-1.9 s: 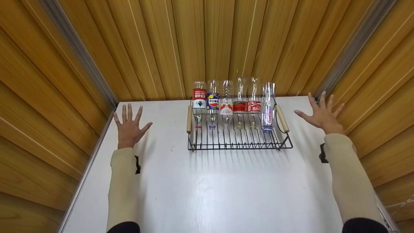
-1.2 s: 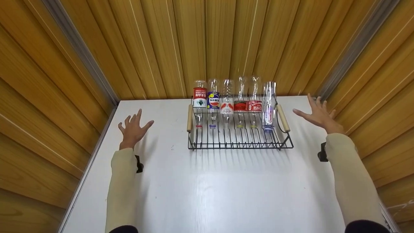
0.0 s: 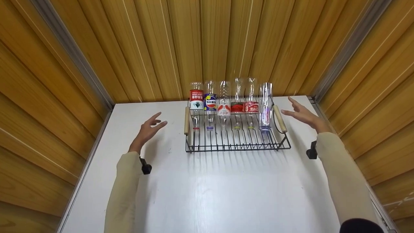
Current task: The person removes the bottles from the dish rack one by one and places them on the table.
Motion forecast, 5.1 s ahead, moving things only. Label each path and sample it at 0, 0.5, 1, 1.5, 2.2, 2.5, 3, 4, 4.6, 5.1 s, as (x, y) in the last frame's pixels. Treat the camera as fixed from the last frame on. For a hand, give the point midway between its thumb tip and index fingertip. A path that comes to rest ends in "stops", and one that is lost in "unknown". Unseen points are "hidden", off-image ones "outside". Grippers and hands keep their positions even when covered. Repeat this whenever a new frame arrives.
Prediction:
clear Ganten water bottle with purple label: (265, 108) (265, 108) (265, 108) (265, 108) (265, 107) (265, 106) (267, 100) (273, 98) (271, 96) (268, 95)
left hand: (167, 119) (183, 125) (192, 130) stops
right hand: (289, 106) (283, 109) (276, 110) (270, 110) (268, 111) (268, 111) (272, 104) (278, 103) (277, 101) (274, 100)

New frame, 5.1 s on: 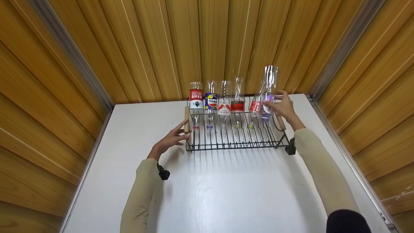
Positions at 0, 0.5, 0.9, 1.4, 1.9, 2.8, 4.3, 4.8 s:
clear Ganten water bottle with purple label: (268, 93) (260, 98) (242, 105) (234, 111) (233, 117) (223, 130) (220, 131) (210, 127)
left hand: (192, 129) (192, 129) (193, 129) (192, 129) (185, 118) (210, 131) (206, 138) (199, 136)
right hand: (274, 99) (267, 103) (252, 110) (244, 116) (245, 121) (237, 132) (242, 130) (265, 118)

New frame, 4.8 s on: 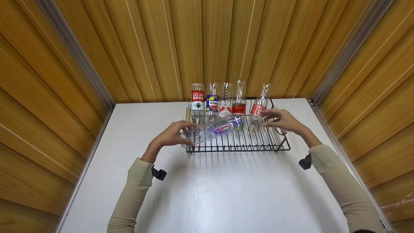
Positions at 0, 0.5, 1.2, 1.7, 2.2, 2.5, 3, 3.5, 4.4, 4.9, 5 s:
clear Ganten water bottle with purple label: (211, 129) (202, 123) (184, 116) (170, 111) (163, 120) (167, 126) (170, 127) (174, 121) (177, 112) stops
left hand: (200, 137) (191, 135) (181, 131) (173, 129) (170, 132) (173, 134) (176, 138) (180, 134) (182, 127) stops
right hand: (266, 122) (284, 120) (285, 125) stops

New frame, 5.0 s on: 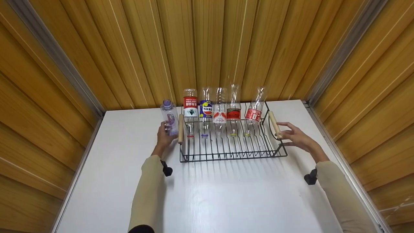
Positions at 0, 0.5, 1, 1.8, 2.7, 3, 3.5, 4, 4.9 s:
left hand: (176, 131) (172, 133) (159, 137) (172, 142) (185, 143) stops
right hand: (281, 130) (281, 130) (281, 131) (281, 131) (281, 131) (280, 131) (278, 117) (264, 119) (260, 115)

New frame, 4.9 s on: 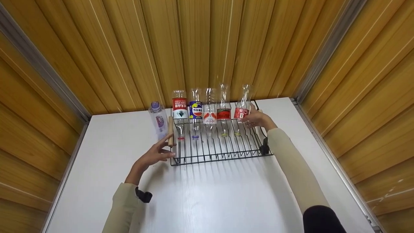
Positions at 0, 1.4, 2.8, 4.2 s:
clear Coca-Cola bottle with red label: (243, 110) (244, 109) (240, 111) (225, 118)
right hand: (250, 114) (248, 118) (244, 124) (243, 127)

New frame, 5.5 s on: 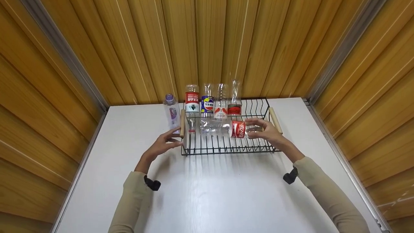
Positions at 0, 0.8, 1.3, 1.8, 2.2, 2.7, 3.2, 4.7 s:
clear Coca-Cola bottle with red label: (230, 128) (229, 132) (228, 134) (227, 136) (226, 137) (217, 135) (202, 133) (175, 110)
left hand: (185, 137) (199, 133) (209, 136) (215, 142) (215, 142) (205, 141) (193, 140) (176, 127)
right hand: (250, 130) (249, 132) (249, 133) (247, 135) (249, 134) (270, 118) (280, 118) (280, 124)

